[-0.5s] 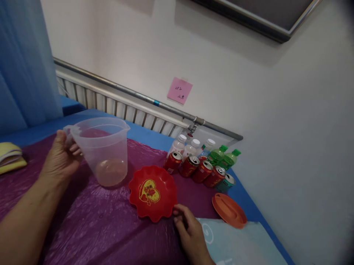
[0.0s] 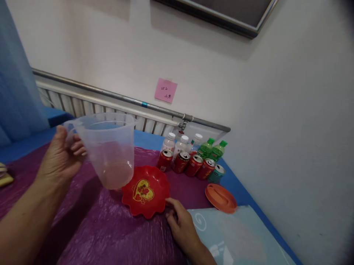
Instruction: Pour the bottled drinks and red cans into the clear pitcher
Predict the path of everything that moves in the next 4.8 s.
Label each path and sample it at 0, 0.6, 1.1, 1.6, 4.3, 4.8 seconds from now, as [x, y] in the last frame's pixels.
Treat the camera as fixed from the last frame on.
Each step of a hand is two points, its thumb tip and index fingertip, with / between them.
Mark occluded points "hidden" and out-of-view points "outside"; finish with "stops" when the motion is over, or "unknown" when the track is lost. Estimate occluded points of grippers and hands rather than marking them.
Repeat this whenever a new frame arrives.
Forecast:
clear plastic pitcher: [109, 151] [148, 169] [148, 171] [147, 173] hidden hidden
red can with silver top: [164, 160] [164, 160] [164, 160] [167, 158] [167, 146] [165, 149]
left hand: [62, 123]/[70, 136] [127, 144]/[123, 153] unknown
right hand: [170, 215]/[163, 200] [172, 214]/[166, 201] [167, 168]/[172, 157] [160, 162]/[167, 154] [170, 144]/[163, 134] [167, 147]/[159, 136]

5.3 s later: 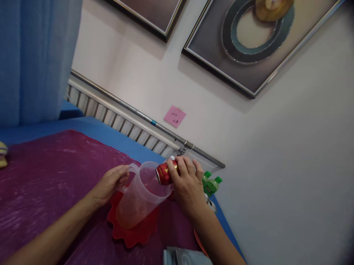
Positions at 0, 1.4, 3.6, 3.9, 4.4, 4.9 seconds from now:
red can with silver top: [168, 172] [163, 175] [162, 175] [169, 171] [170, 173] [179, 169]
right hand: [173, 171]/[168, 161] [168, 174]/[162, 164] [167, 175]/[161, 164] [176, 172]/[171, 159] [176, 173]/[171, 161] [181, 177]/[180, 158]

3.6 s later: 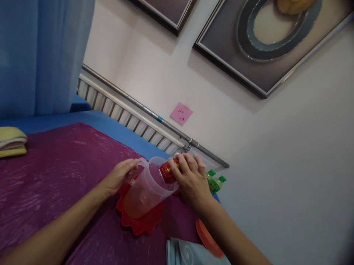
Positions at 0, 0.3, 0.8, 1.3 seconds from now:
red can with silver top: [171, 170] [178, 167] [178, 169] [188, 166]
right hand: [175, 171]/[170, 160] [184, 168]/[180, 155] [185, 169]/[180, 157] [190, 173]/[189, 155]

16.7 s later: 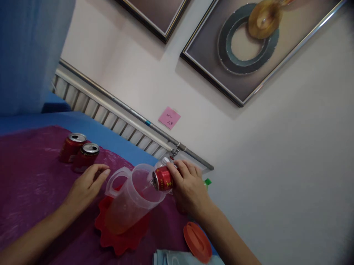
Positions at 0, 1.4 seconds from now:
red can with silver top: [165, 178] [153, 183]
right hand: [172, 177]/[166, 162] [163, 177]/[155, 167]

